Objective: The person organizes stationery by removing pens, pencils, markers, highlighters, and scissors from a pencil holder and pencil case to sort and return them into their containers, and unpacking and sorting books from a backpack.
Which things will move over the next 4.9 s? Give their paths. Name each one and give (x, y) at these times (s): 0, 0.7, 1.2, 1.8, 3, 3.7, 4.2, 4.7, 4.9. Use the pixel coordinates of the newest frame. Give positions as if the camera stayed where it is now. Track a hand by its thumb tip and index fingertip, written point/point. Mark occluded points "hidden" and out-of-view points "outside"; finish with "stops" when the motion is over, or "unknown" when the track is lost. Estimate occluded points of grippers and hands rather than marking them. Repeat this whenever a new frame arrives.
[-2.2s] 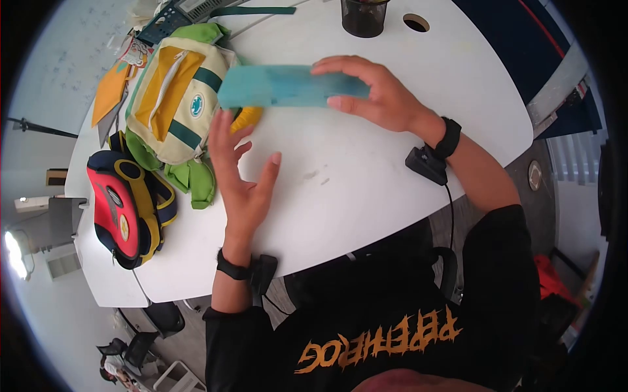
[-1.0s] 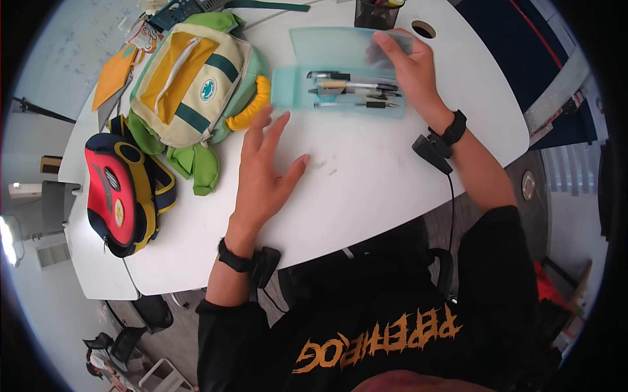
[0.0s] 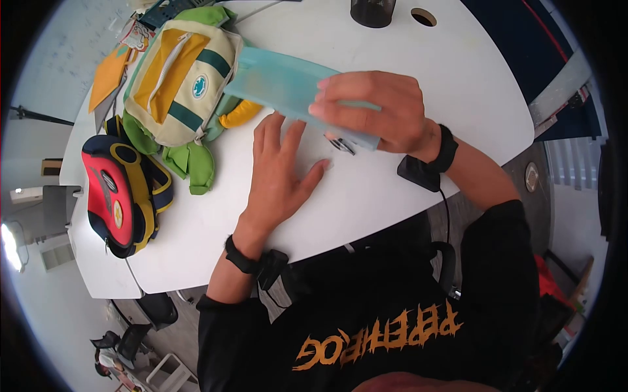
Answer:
translucent teal pencil case: (302, 96) (355, 36) (366, 25) (360, 35) (351, 55) stops
white pen with yellow grip: hidden (322, 119) (322, 119) (322, 119) (322, 119) (322, 119) (323, 125) (334, 98) (337, 54)
clear pen with black grip: hidden (341, 48) (341, 48) (341, 48) (341, 48) (341, 48) (343, 122) (350, 103) (364, 67)
clear pen with black cap: hidden (321, 123) (321, 123) (321, 123) (321, 123) (321, 123) (323, 145) (318, 136) (318, 136)
left hand: (321, 164)/(309, 111) (318, 167)/(318, 117) (314, 169)/(312, 122) (312, 165)/(310, 122) (308, 161)/(306, 128) (295, 155)/(290, 129) (294, 155)/(290, 135) (295, 155)/(290, 142) (298, 156)/(288, 143)
right hand: (332, 116)/(315, 108) (398, 11)/(396, 11) (412, 9)/(409, 9) (402, 27)/(396, 15) (384, 38)/(383, 29) (370, 66)/(382, 58) (370, 129)/(371, 115) (374, 96)/(372, 87) (388, 66)/(387, 56)

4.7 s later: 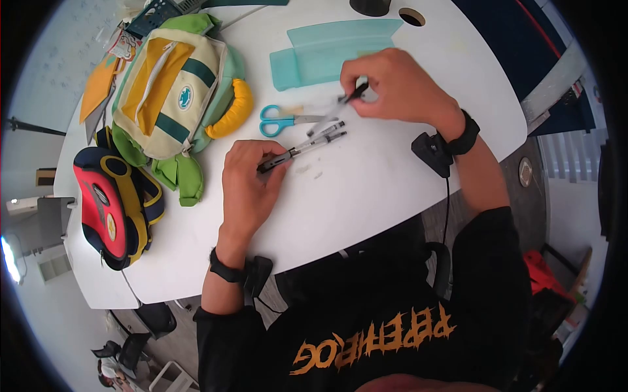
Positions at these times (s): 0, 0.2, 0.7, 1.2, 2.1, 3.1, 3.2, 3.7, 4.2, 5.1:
translucent teal pencil case: (334, 59) (334, 59) (334, 59) (334, 59) (341, 60) (343, 74) (347, 74) (333, 75) (338, 79) (338, 79)
blue-handled scissors: (291, 121) (291, 121) (291, 121) (291, 121) (291, 121) hidden hidden (289, 128) (290, 145) (285, 125)
white pen with yellow grip: (319, 107) (321, 61) (342, 61) (367, 69) (367, 69) (367, 69) (367, 69) (367, 69) (350, 79) (349, 86)
clear pen with black grip: (337, 110) (349, 73) (343, 65) (357, 71) (357, 71) (357, 71) (357, 71) (357, 71) (346, 89) (342, 89)
clear pen with black cap: (304, 145) (304, 145) (308, 145) (314, 134) (339, 69) stops
gray retractable pen: (302, 151) (302, 151) (305, 152) (306, 150) (305, 126) (342, 87) (344, 88) (346, 76) (341, 76) (341, 82)
left hand: (283, 165)/(277, 152) (286, 165)/(275, 153) (289, 164)/(278, 153) (287, 160)/(276, 149) (273, 148)/(276, 131) (313, 96)/(311, 86) (320, 95)/(321, 83) (285, 147)/(275, 125) (286, 175)/(278, 144) (275, 148)/(259, 108)
right hand: (361, 102)/(359, 93) (375, 70)/(373, 60) (357, 64)/(355, 54) (340, 127)/(334, 119) (380, 40)/(382, 31) (363, 54)/(361, 47) (363, 50)/(362, 45) (355, 59)/(354, 52) (359, 92)/(360, 72) (355, 100)/(357, 84)

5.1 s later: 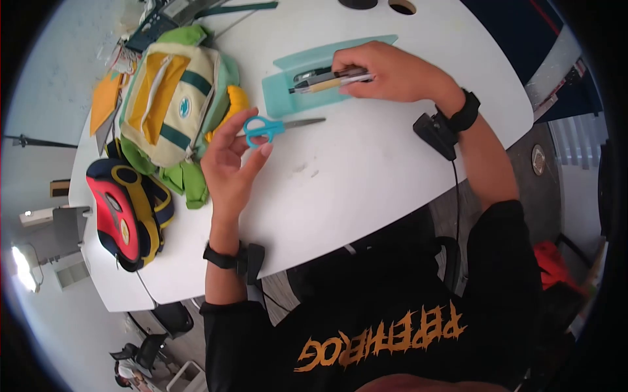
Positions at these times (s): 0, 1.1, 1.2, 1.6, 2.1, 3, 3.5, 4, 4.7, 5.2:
blue-handled scissors: (279, 126) (323, 88) (323, 88) (323, 88) (323, 88) (323, 88) (323, 88) (323, 88) hidden hidden
white pen with yellow grip: (332, 83) (337, 74) (337, 82) (338, 83) (329, 81) (330, 79) (322, 74) (323, 71) hidden hidden
gray retractable pen: (330, 79) (335, 72) (334, 76) (334, 79) (331, 83) (332, 93) (332, 93) (332, 93) (332, 93) hidden
left hand: (269, 150)/(251, 112) (278, 147)/(266, 119) (277, 148)/(266, 122) (278, 147)/(270, 125) (280, 148)/(272, 130) (279, 147)/(273, 132) (280, 148)/(275, 133) stops
right hand: (345, 96)/(346, 80) (348, 87)/(346, 67) (346, 90)/(341, 69) (349, 83)/(338, 71) (343, 84)/(334, 72) (338, 86)/(336, 75) (333, 87)/(326, 79) (332, 67)/(330, 63) (333, 75)/(356, 74) (345, 95)/(353, 74)

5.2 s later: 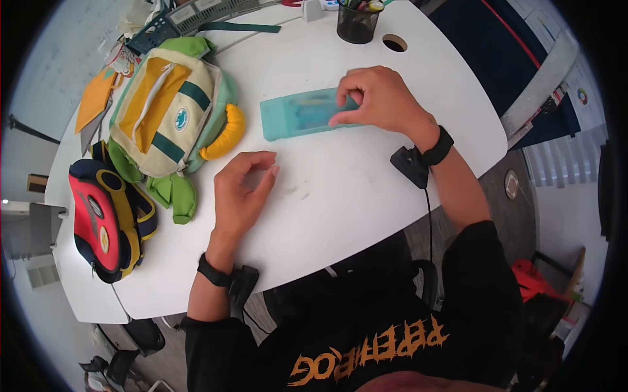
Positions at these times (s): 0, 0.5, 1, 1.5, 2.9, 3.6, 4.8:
translucent teal pencil case: (320, 112) (320, 109) (343, 94) (403, 71) stops
black mesh pen holder: (358, 22) (358, 22) (358, 22) (358, 22) (289, 91) (307, 117) (365, 28)
bunch of markers, pencils and highlighter: (361, 7) (361, 7) (361, 7) (361, 7) (281, 115) (272, 151) (278, 155)
dark pink pencil: hidden hidden hidden hidden (269, 143) (288, 137) (279, 143)
left hand: (274, 171)/(272, 159) (275, 171)/(271, 159) (275, 172)/(271, 161) (275, 173)/(271, 161) (262, 165)/(234, 127) (274, 174)/(257, 138) (267, 177)/(263, 147)
right hand: (338, 124)/(348, 105) (332, 119)/(321, 79) (360, 113)/(344, 71) (381, 55)/(404, 15) (303, 122)/(287, 76) (335, 130)/(306, 80) (401, 24)/(363, 27)

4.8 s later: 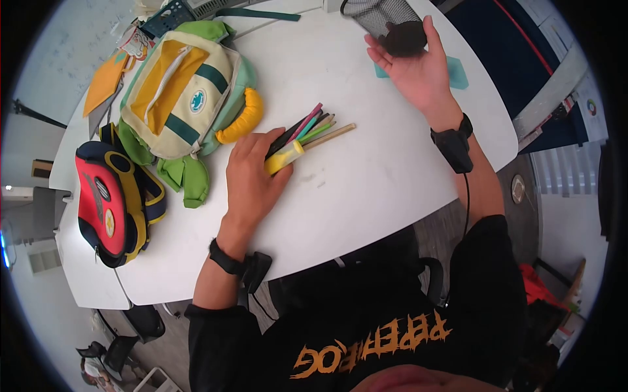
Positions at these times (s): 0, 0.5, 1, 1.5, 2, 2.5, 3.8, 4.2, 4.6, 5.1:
black mesh pen holder: (388, 22) (350, 54) (340, 41) (340, 42) (340, 42) (340, 42) (340, 42) (322, 53) (310, 61) (310, 61)
plain wooden pencil: (327, 137) (327, 137) (327, 137) (327, 137) (323, 131) (320, 101) (347, 39) (332, 52) (315, 62) (315, 62)
dark pink pencil: (299, 128) (301, 129) (302, 130) (294, 122) (319, 194) (319, 194) (319, 194) (318, 191) (317, 168) (264, 168)
left hand: (284, 163)/(282, 132) (284, 164)/(281, 132) (285, 161)/(281, 133) (284, 153)/(275, 129) (280, 149)/(274, 131) (288, 161)/(280, 129) (314, 194)/(310, 181) (315, 197)/(318, 187) (308, 177)/(308, 168) (270, 163)/(255, 155)
right hand: (424, 21)/(386, 21) (341, 88)/(359, 37) (352, 68)/(371, 25) (352, 99)/(355, 82) (347, 118)/(349, 112) (349, 90)/(348, 85) (380, 43)/(386, 15) (374, 46)/(364, 25) (363, 58)/(359, 66) (356, 69)/(357, 72)

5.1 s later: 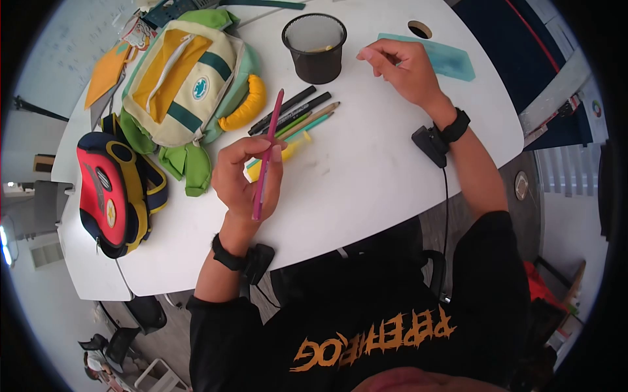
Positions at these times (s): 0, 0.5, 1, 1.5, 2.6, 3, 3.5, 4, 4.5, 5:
dark pink pencil: (268, 154) (260, 127) (255, 118) (251, 115) (256, 114) (258, 113) (257, 114) (257, 114) (257, 117) (274, 123)
left hand: (274, 149)/(258, 140) (256, 142)/(252, 114) (251, 130)/(250, 106) (248, 126)/(249, 106) (246, 123)/(252, 103) (246, 122)/(248, 105) (245, 122)/(247, 103) (246, 124)/(248, 106) (252, 124)/(257, 108) (266, 131)/(269, 116)
right hand: (362, 56)/(363, 60) (358, 64)/(360, 68) (408, 76)/(444, 97) outside/(428, 377) (532, 379)/(516, 382) (543, 364)/(527, 372) (560, 335)/(539, 358) (523, 363)/(510, 374) (482, 384)/(483, 386) (328, 162)/(318, 127)

